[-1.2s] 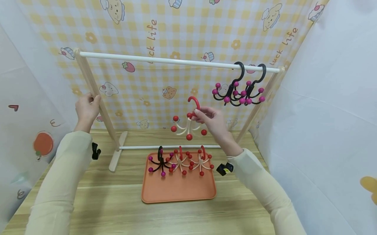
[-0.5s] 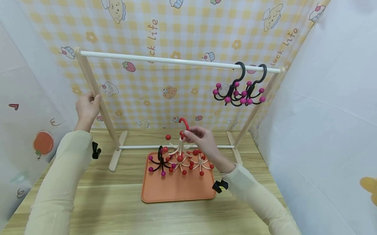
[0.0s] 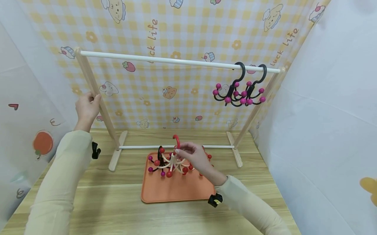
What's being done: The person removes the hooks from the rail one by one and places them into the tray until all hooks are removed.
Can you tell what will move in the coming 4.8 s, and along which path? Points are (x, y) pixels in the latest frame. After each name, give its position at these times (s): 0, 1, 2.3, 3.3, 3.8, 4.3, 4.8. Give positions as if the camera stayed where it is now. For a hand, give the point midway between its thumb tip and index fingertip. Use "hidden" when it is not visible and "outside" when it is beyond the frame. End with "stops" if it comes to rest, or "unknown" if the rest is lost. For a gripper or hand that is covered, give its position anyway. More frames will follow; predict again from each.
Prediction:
red and white multi-prong hook: (173, 159) (160, 182) (158, 185) stops
right hand: (174, 151) (157, 179) (152, 184) (193, 130) (222, 92) (245, 71) (240, 73)

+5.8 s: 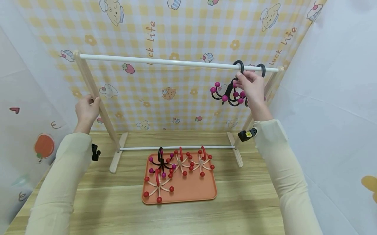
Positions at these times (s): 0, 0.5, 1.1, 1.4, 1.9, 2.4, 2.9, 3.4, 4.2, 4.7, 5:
black hook with magenta balls: (229, 90) (228, 87) (220, 99) (214, 108) (206, 123) (198, 140) (194, 155) (189, 171) (183, 185) (180, 187) (180, 187)
right hand: (236, 71) (237, 69) (228, 84) (221, 95) (210, 112) (201, 130) (195, 146) (190, 164) (182, 179) (179, 184) (178, 185)

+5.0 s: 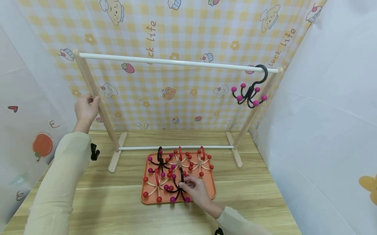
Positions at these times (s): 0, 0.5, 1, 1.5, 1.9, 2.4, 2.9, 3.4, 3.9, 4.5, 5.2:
black hook with magenta balls: (249, 93) (249, 93) (249, 93) (249, 93) (249, 93) (249, 93) (249, 93) (250, 92) (249, 91) (244, 87) (236, 105)
right hand: (178, 185) (180, 182) (208, 148) (225, 128) (239, 110) (259, 90) (264, 81) (262, 74) (261, 75) (259, 73) (250, 94)

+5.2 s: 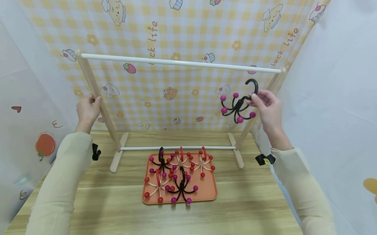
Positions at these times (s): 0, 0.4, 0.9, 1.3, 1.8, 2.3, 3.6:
black hook with magenta balls: (239, 106) (230, 122) (222, 139) (217, 152) (214, 169) (210, 178) (207, 182)
right hand: (252, 94) (242, 112) (230, 129) (224, 143) (219, 160) (212, 171) (208, 177)

